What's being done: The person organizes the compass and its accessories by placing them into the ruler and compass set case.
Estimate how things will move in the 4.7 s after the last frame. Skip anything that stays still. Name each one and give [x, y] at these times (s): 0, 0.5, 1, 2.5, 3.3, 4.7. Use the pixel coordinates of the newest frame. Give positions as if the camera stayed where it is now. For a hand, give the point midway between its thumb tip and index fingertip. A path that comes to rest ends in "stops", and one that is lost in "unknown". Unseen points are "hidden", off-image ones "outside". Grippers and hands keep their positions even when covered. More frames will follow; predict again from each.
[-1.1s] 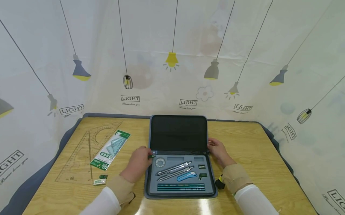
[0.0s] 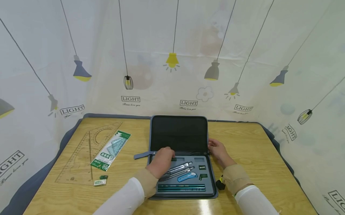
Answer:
green lead refill case with white label: [103, 177] [103, 177] [103, 177] hidden hidden [171, 156]
left hand: [173, 155] [173, 158] [174, 162] [111, 173] [116, 170] [173, 155]

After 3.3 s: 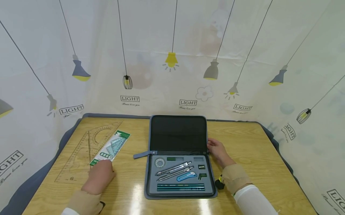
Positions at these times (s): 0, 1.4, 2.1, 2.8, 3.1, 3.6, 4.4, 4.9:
green lead refill case with white label: hidden [171, 156] [181, 158] stops
left hand: [115, 170] [172, 154] [181, 156] [180, 157] [179, 156] [181, 159] [149, 156] [111, 172]

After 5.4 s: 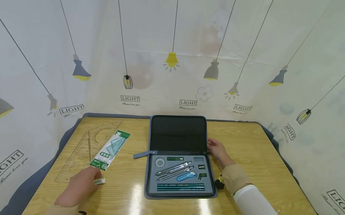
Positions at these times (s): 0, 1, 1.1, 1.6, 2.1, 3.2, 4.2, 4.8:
white eraser: [100, 181] [112, 176] [117, 173] [159, 158] [183, 155] [199, 158] stops
left hand: [103, 178] [116, 174] [121, 171] [161, 157] [184, 153] [196, 156] [196, 160] [160, 149]

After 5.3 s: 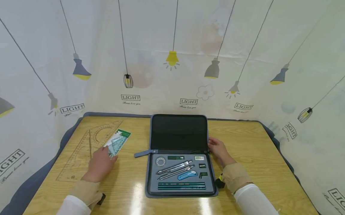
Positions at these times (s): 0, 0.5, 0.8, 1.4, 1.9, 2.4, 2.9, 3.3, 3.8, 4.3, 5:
green and white ruler set packet: [112, 148] [114, 147] [115, 146] [116, 147] [116, 146] [118, 141] [139, 124] [169, 125] [180, 128] [183, 132] [180, 141]
left hand: [116, 150] [117, 152] [118, 148] [119, 148] [118, 145] [119, 133] [140, 120] [168, 121] [182, 123] [185, 127] [181, 134]

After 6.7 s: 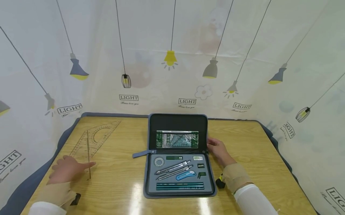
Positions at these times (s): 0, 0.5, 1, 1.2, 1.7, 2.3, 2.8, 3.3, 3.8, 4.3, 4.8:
long clear set square with curve cutout: [77, 159] [77, 160] [76, 162] [75, 161] [72, 159] [77, 159] [95, 141] [99, 140] [120, 129] [149, 122] [167, 120]
left hand: [86, 157] [85, 163] [80, 162] [77, 162] [74, 158] [70, 155] [88, 142] [107, 139] [127, 128] [144, 124] [162, 123]

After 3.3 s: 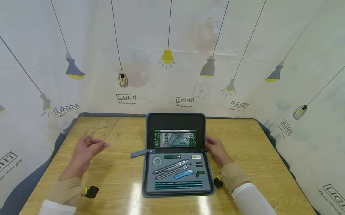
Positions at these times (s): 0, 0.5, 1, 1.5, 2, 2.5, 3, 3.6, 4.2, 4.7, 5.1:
long clear set square with curve cutout: [96, 140] [117, 129] [147, 122] [164, 120] [170, 121] [170, 120] [170, 121] [174, 122] [176, 122] [176, 122] [178, 125]
left hand: [105, 139] [124, 127] [142, 123] [160, 123] [165, 123] [162, 119] [160, 124] [152, 120] [154, 123] [153, 126] [159, 125]

